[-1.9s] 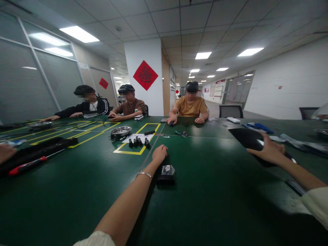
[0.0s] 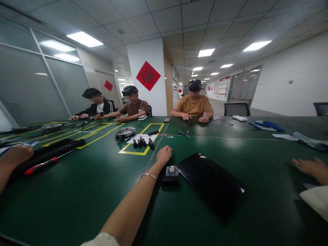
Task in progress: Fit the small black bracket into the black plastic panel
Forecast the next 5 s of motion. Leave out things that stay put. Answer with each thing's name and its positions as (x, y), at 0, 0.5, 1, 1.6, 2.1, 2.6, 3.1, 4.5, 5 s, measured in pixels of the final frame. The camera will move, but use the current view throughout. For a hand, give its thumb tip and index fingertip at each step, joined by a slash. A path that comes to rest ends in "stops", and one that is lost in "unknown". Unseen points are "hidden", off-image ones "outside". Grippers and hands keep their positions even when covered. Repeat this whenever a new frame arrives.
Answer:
small black bracket: (171, 176) (171, 176) (171, 176) (169, 192) (207, 158) (212, 158) (209, 161) hidden hidden
left hand: (169, 149)/(172, 152) (169, 149)/(172, 152) (170, 149)/(172, 152) (170, 149)/(173, 152) (171, 149)/(173, 152) (171, 149)/(173, 153) (171, 149)/(173, 152) (193, 160)/(194, 155) (179, 147)/(181, 147)

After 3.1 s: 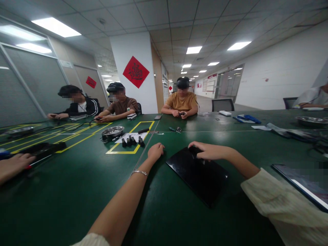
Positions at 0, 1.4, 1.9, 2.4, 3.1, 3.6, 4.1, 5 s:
glossy black plastic panel: (199, 174) (199, 174) (199, 175) (192, 157) stops
left hand: (161, 146)/(164, 149) (182, 154)/(183, 150) (168, 143)/(170, 143) (161, 141)/(164, 142) (183, 151)/(182, 156) (184, 152)/(181, 157) (184, 151)/(181, 159) (184, 153)/(182, 155)
right hand: (198, 156)/(189, 149) (184, 151)/(182, 148) (192, 150)/(195, 153) (203, 140)/(200, 143) (199, 149)/(197, 154) (199, 148)/(196, 154) (199, 148)/(196, 150) (200, 148)/(196, 151)

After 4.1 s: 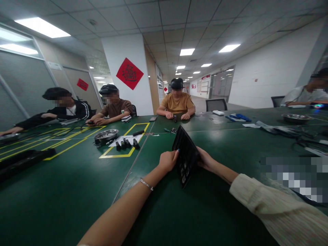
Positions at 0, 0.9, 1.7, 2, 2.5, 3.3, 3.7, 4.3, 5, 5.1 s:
glossy black plastic panel: (186, 155) (185, 155) (180, 157) stops

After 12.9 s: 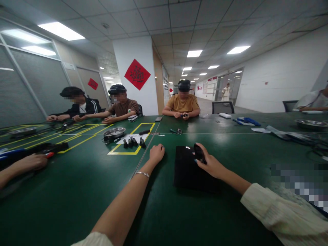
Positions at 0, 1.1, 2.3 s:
small black bracket: (198, 154) (190, 155) (190, 155)
glossy black plastic panel: (195, 170) (186, 173) (187, 168)
right hand: (197, 161)/(197, 144) (188, 162)/(187, 159) (172, 188)/(164, 179)

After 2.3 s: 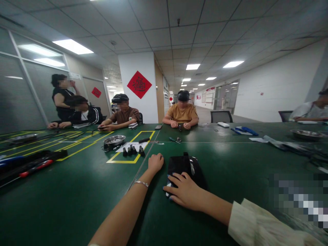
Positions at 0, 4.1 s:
small black bracket: (190, 164) (249, 138)
glossy black plastic panel: (187, 178) (267, 157)
right hand: (171, 199)/(164, 189) (249, 138)/(245, 138)

